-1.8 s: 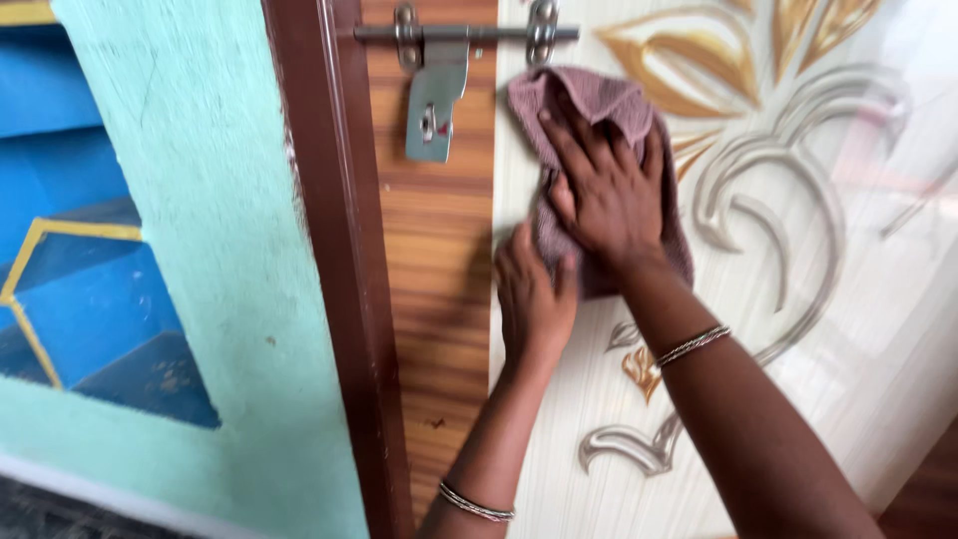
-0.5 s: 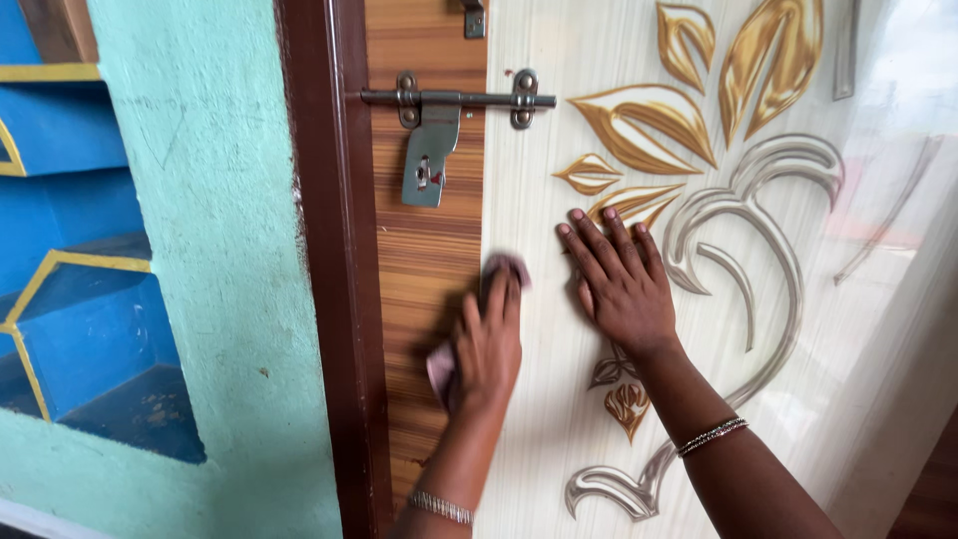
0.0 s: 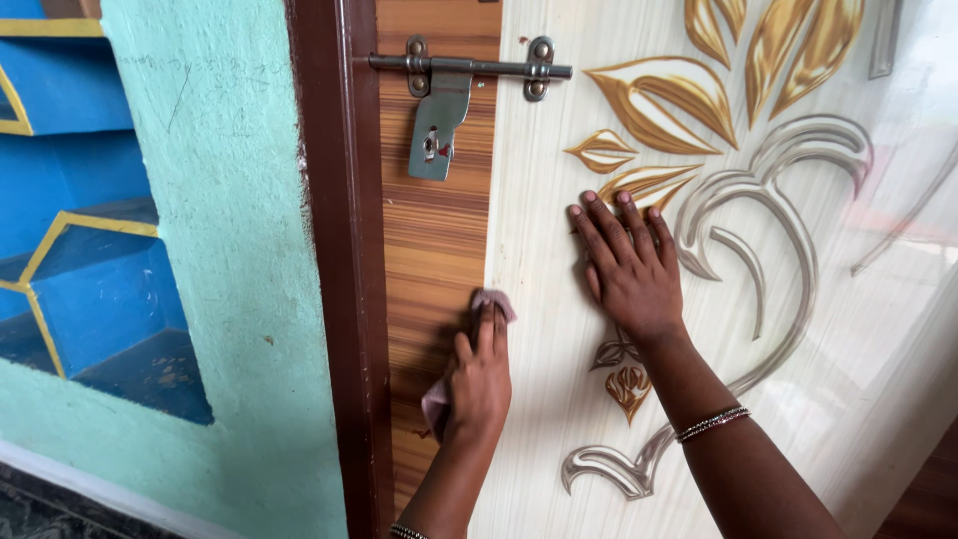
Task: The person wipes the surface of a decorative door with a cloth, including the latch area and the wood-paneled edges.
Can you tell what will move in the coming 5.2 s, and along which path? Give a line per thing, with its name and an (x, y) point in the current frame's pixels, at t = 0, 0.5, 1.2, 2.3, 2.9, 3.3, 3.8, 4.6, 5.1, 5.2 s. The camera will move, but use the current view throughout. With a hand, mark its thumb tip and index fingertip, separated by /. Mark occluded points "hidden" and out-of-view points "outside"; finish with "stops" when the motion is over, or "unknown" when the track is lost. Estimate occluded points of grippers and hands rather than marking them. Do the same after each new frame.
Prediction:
mauve cleaning cloth: (470, 359) (453, 232) (572, 390) (675, 375) (593, 360) (502, 195) (488, 287) (412, 233) (408, 220) (409, 247)
left hand: (482, 360)/(491, 310) (494, 220)/(484, 185) (651, 385)/(649, 342) (782, 404)/(785, 363) (652, 378)/(663, 355) (561, 196)/(559, 171) (532, 293)/(523, 254) (451, 205)/(426, 184) (431, 215)/(409, 188) (430, 250)/(409, 225)
right hand: (592, 257)/(577, 205) (591, 256)/(576, 204) (665, 234)/(668, 190) (868, 259)/(873, 202) (796, 279)/(781, 233) (790, 277)/(773, 244) (750, 268)/(739, 234) (605, 260)/(598, 211) stops

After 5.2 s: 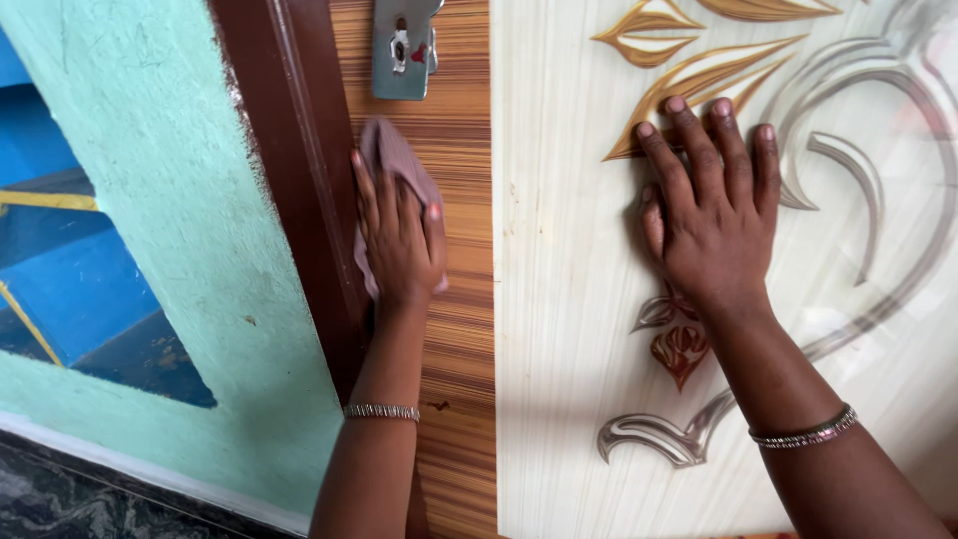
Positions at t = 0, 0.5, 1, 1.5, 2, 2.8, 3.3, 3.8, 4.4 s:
mauve cleaning cloth: (397, 202) (417, 331) (431, 402) (463, 287) (493, 180) (518, 431) (532, 380) (557, 106) (615, 403)
left hand: (423, 204)/(394, 174) (438, 343)/(428, 329) (452, 415)/(441, 403) (508, 285)/(506, 250) (557, 185)/(539, 133) (549, 444)/(539, 411) (578, 400)/(596, 374) (638, 102)/(644, 49) (666, 413)/(663, 383)
right hand: (657, 188)/(646, 124) (665, 205)/(659, 150) (677, 216)/(666, 164) (667, 200)/(657, 150) (667, 196)/(660, 146) (684, 218)/(671, 169) (669, 206)/(661, 151) (706, 189)/(724, 138) (799, 268)/(789, 243)

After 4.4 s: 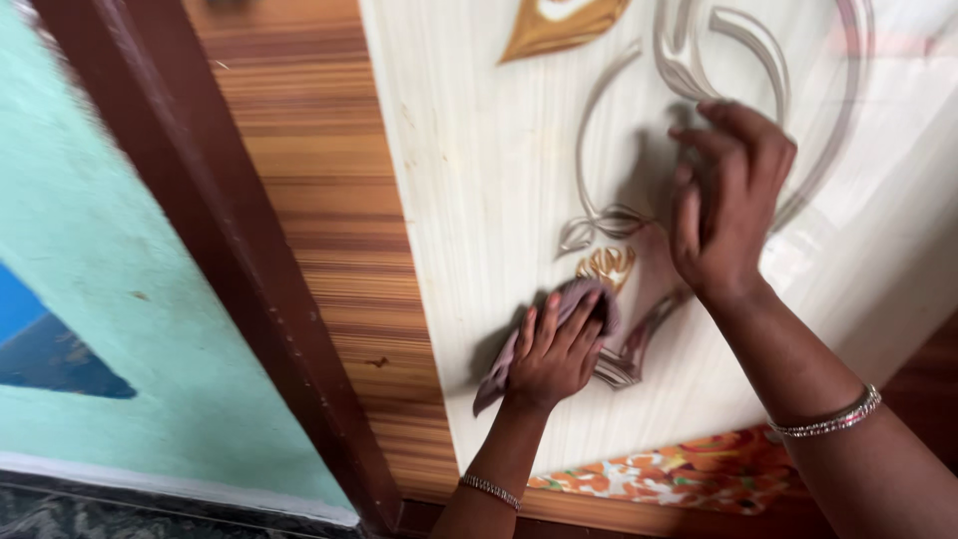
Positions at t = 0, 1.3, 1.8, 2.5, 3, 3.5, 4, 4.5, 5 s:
mauve cleaning cloth: (546, 337) (651, 12) (700, 239) (654, 461) (562, 267) (548, 81) (770, 214) (886, 208) outside
left hand: (596, 340)/(592, 311) outside (773, 248)/(773, 201) (701, 478)/(728, 453) (623, 284)/(634, 247) (687, 20)/outside (856, 231)/(843, 151) (746, 197)/(744, 117) (754, 220)/(723, 139)
right hand: (700, 165)/(691, 140) (796, 226)/(827, 190) (912, 212)/(912, 172) (837, 248)/(839, 192) (831, 248)/(834, 195) (836, 246)/(837, 194) (870, 254)/(875, 207) (809, 182)/(875, 134) outside

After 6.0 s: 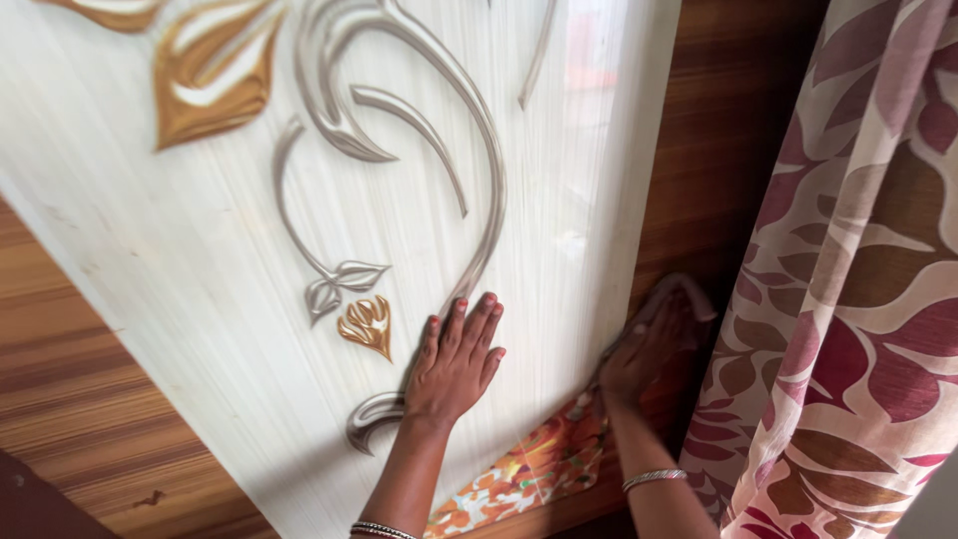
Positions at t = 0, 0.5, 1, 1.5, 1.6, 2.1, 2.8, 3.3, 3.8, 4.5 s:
mauve cleaning cloth: (662, 322) (681, 342) (512, 431) (649, 416) (663, 408) (632, 474) (540, 436) (624, 491) (621, 508) (518, 518)
left hand: (501, 347)/(496, 302) (499, 345)/(496, 303) (505, 350)/(499, 306) (499, 345)/(494, 309) (501, 344)/(495, 309) (499, 345)/(495, 311) (496, 380)/(494, 350) (486, 439)/(492, 414) stops
right hand: (637, 326)/(665, 299) (659, 348)/(685, 323) (486, 441)/(498, 414) (632, 400)/(666, 383) (645, 396)/(680, 382) (634, 445)/(660, 444) (517, 438)/(544, 414) (633, 464)/(658, 461) (639, 481)/(664, 483) (517, 481)/(542, 499)

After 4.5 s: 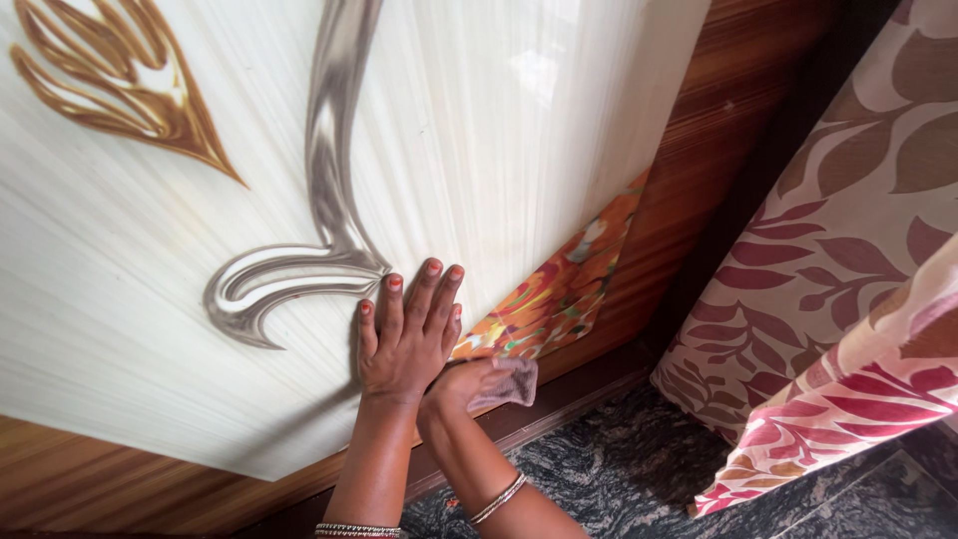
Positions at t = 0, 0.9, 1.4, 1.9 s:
mauve cleaning cloth: (501, 382) (614, 329) (631, 309) (484, 269)
left hand: (453, 303)/(457, 267) (458, 301)/(460, 266) (456, 300)/(458, 263) (443, 302)/(437, 262)
right hand: (497, 342)/(527, 358) (616, 321)/(642, 315) (633, 295)/(648, 290) (447, 301)/(462, 262)

